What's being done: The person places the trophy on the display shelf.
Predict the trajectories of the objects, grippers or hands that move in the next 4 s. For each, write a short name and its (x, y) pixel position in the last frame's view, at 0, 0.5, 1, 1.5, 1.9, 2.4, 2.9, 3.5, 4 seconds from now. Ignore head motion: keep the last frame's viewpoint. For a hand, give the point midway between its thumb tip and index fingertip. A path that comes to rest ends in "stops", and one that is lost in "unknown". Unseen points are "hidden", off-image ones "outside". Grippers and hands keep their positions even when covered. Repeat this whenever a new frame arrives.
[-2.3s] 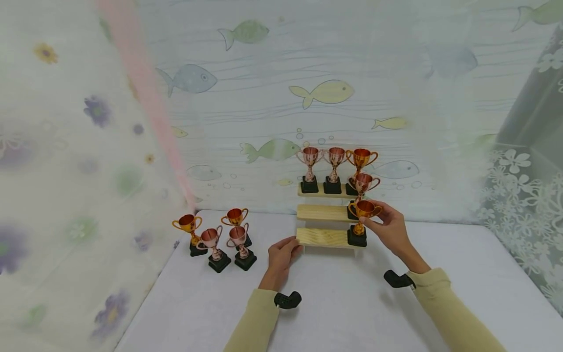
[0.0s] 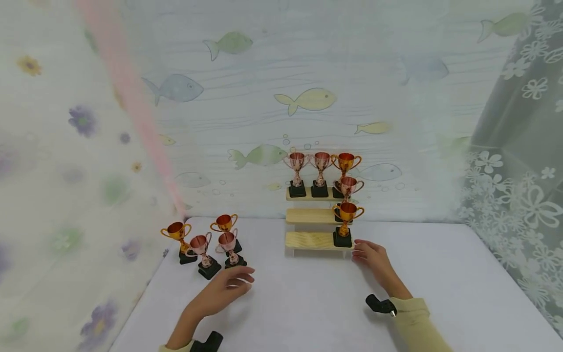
gold trophy with black base: (182, 242) (182, 242) (182, 242) (182, 242) (182, 242) (183, 243) (176, 240) (155, 206) (224, 187)
left hand: (250, 277) (180, 278) (161, 248) (169, 227) (171, 226) (177, 229) (169, 227) (147, 192) (219, 172)

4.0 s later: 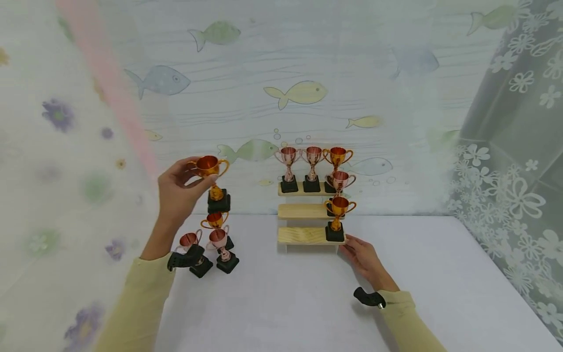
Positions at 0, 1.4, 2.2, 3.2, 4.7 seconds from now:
gold trophy with black base: (214, 184) (305, 194) (312, 193) stops
left hand: (208, 169) (305, 179) (312, 178) (238, 172) (187, 242)

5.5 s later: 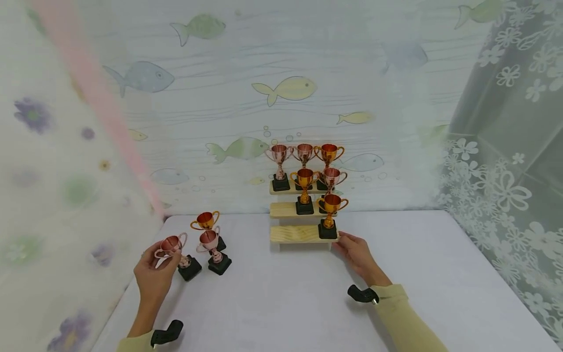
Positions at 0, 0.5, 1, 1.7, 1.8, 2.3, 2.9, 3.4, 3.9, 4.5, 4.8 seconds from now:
pink trophy with black base: (181, 258) (156, 263) (140, 229) (228, 192) (238, 192) (271, 197) (277, 194) stops
left hand: (170, 247) (142, 249) (124, 215) (220, 179) (233, 179) (269, 185) (274, 183) (278, 182) (278, 179) (247, 177) (210, 209)

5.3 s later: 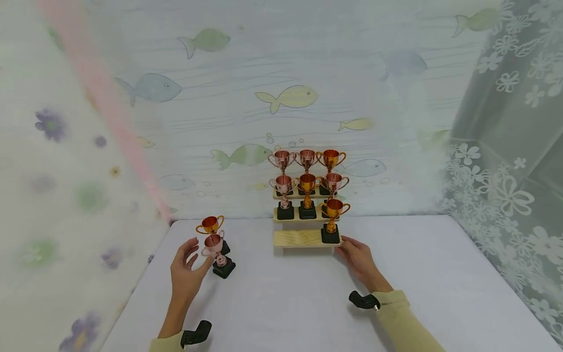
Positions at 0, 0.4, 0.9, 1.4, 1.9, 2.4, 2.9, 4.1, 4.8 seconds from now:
pink trophy with black base: (219, 256) (219, 257) (217, 258) (218, 257) (221, 255) (237, 250) (272, 239) (305, 220) (305, 220)
left hand: (204, 246) (213, 245) (212, 244) (213, 245) (215, 243) (230, 240) (266, 229) (304, 209) (295, 215)

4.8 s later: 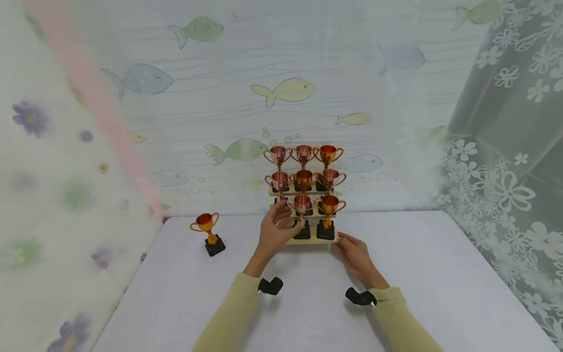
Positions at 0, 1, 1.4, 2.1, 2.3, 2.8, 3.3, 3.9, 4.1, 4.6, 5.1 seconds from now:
gold trophy with black base: (209, 235) (209, 235) (209, 235) (211, 235) (211, 235) (213, 236) (237, 232) (271, 224) (275, 223) (278, 221) hidden
left hand: (291, 212) (194, 230) (197, 221) (205, 221) (205, 221) (208, 222) (233, 218) (267, 210) (271, 208) (275, 205) unknown

